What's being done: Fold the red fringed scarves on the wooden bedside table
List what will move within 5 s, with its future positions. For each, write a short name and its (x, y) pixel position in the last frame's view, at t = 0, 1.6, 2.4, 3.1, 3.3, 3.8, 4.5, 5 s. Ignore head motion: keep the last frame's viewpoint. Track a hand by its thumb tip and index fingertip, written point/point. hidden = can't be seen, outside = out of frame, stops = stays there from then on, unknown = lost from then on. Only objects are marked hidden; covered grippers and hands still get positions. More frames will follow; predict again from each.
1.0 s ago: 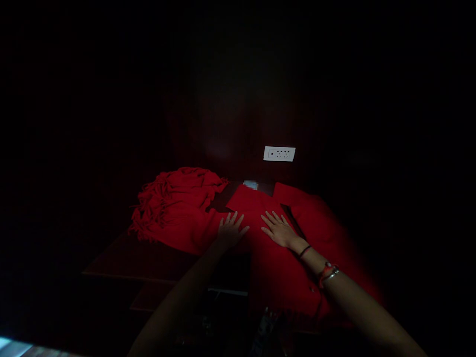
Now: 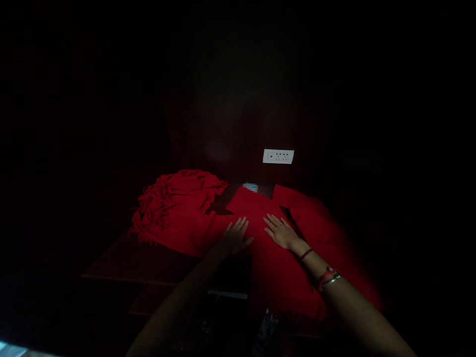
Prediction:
red fringed scarf: (268, 245) (261, 249) (257, 244) (270, 237) (269, 235) (268, 238) (260, 240) (260, 245)
left hand: (252, 238)/(248, 222) (244, 233)/(249, 229) (177, 217)/(185, 210) (257, 193)/(252, 179) (246, 187)/(249, 183) (247, 211)/(251, 209) (241, 204)/(243, 205) (249, 220)/(249, 212)
right hand: (265, 229)/(263, 218) (245, 221)/(243, 220) (233, 225)/(230, 221) (261, 181)/(259, 173) (264, 194)/(264, 185) (263, 238)/(264, 223) (272, 239)/(269, 229) (272, 241)/(268, 232)

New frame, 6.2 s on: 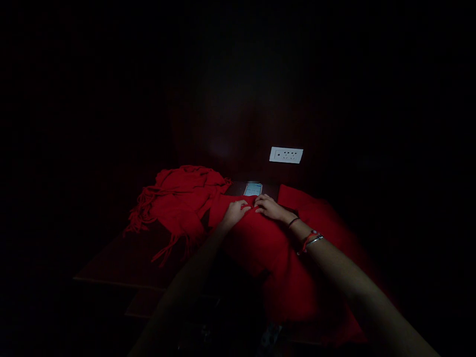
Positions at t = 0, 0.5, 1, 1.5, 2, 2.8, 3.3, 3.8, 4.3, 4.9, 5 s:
red fringed scarf: (266, 245) (267, 246) (268, 247) (271, 247) (271, 248) (271, 248) (269, 247) (277, 250) (275, 247) stops
left hand: (248, 207)/(248, 207) (249, 206)/(245, 199) (246, 208)/(243, 196) (264, 218)/(255, 200) (251, 220)/(253, 202) (251, 216)/(256, 202) (250, 213)/(258, 210) (253, 222)/(256, 218) (245, 220)/(244, 210) (246, 211)/(246, 207) (258, 211)/(258, 213)
right hand: (255, 210)/(254, 209) (256, 206)/(254, 207) (267, 209)/(264, 207) (275, 224)/(272, 223) (269, 219)/(265, 221) (264, 224)/(263, 225) (267, 224)/(267, 226) (302, 221)/(303, 225) (300, 248)/(300, 237) (319, 267)/(311, 255) (306, 257)/(300, 244)

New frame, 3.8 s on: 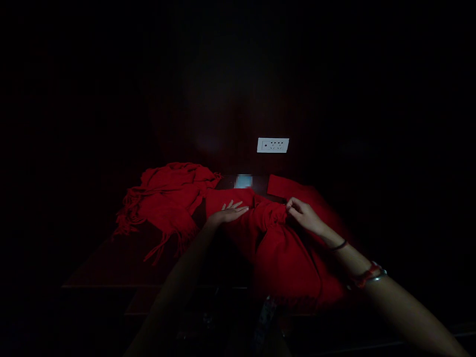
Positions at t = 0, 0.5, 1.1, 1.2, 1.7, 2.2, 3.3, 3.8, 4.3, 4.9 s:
red fringed scarf: (268, 236) (266, 234) (265, 234) (264, 232) (264, 233) (264, 232) (262, 231) (260, 212) (266, 220) (269, 219)
left hand: (244, 213)/(247, 208) (236, 212)/(235, 202) (236, 203)/(236, 199) (248, 202)/(248, 204) (254, 195)/(252, 196) (246, 208)/(249, 202) (235, 212)/(238, 208) (218, 212)/(223, 212) (252, 210)/(248, 208) (251, 217)/(255, 203)
right hand: (288, 207)/(290, 211) (288, 232)/(287, 222) (305, 247)/(297, 237) (293, 239)/(288, 229) (300, 220)/(293, 213) (285, 246)/(278, 237) (262, 226)/(259, 207) (282, 209)/(261, 201) (298, 228)/(291, 208) (314, 228)/(303, 215)

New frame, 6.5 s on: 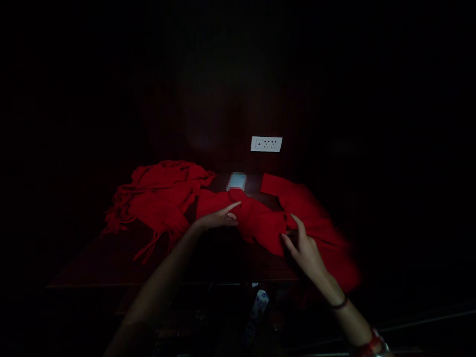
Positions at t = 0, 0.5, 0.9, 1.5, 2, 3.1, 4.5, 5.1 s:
red fringed scarf: (260, 222) (260, 224) (262, 225) (262, 224) (262, 220) (263, 221) (250, 215) (253, 212)
left hand: (238, 227)/(240, 204) (241, 225)/(241, 206) (240, 217)/(239, 205) (246, 203)/(243, 197) (246, 201)/(244, 193) (245, 203)/(243, 192) (230, 210)/(220, 196) (239, 207)/(234, 211)
right hand: (283, 236)/(288, 217) (292, 236)/(287, 217) (299, 224)/(296, 224) (293, 218)/(292, 221) (291, 221)/(290, 222) (318, 218)/(321, 218) (247, 201)/(247, 199) (246, 238)/(244, 216)

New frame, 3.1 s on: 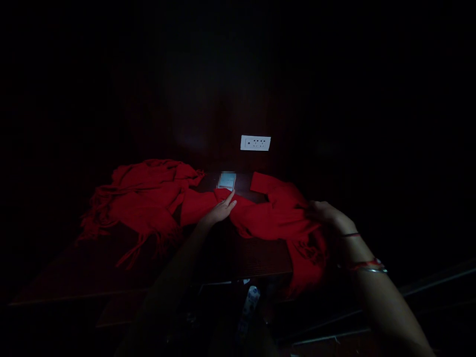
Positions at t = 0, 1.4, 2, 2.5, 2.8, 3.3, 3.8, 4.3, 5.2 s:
red fringed scarf: (254, 219) (241, 213) (244, 211) (244, 211) (246, 213) (251, 219) (251, 222) (251, 225) (255, 222)
left hand: (236, 202)/(234, 191) (221, 209)/(211, 195) (230, 207)/(225, 211) (234, 220)/(237, 215) (218, 229)/(214, 230) (235, 226)/(232, 223) (227, 226)/(226, 220) (249, 212)/(248, 200) (253, 225)/(245, 201)
right hand: (306, 214)/(308, 215) (238, 200)/(238, 198) (238, 237)/(235, 215) (248, 223)/(243, 216) (251, 251)/(241, 240) (276, 228)/(275, 214) (288, 209)/(286, 208) (268, 227)/(266, 209) (281, 208)/(278, 213)

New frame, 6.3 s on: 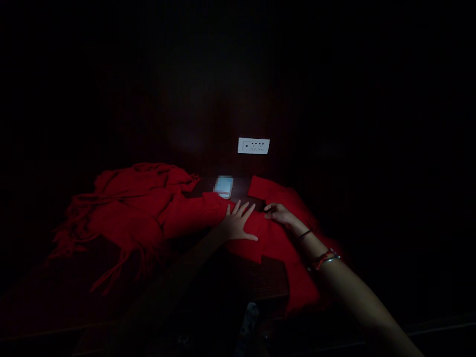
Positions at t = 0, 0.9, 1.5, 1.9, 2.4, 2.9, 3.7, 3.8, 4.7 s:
red fringed scarf: (254, 230) (257, 232) (263, 234) (261, 235) (260, 240) stops
left hand: (257, 241)/(254, 204) (256, 242)/(261, 222) (282, 226)/(285, 215) (274, 229)/(279, 225) (266, 232)/(273, 239) (263, 240)/(267, 242) (264, 230)/(267, 232) stops
right hand: (267, 216)/(266, 210) (298, 237)/(298, 232) (298, 214)/(296, 215) (309, 250)/(304, 250) (302, 267)/(297, 261) (298, 239)/(295, 241) (305, 240)/(296, 238) (310, 234)/(300, 230) (319, 198)/(315, 192)

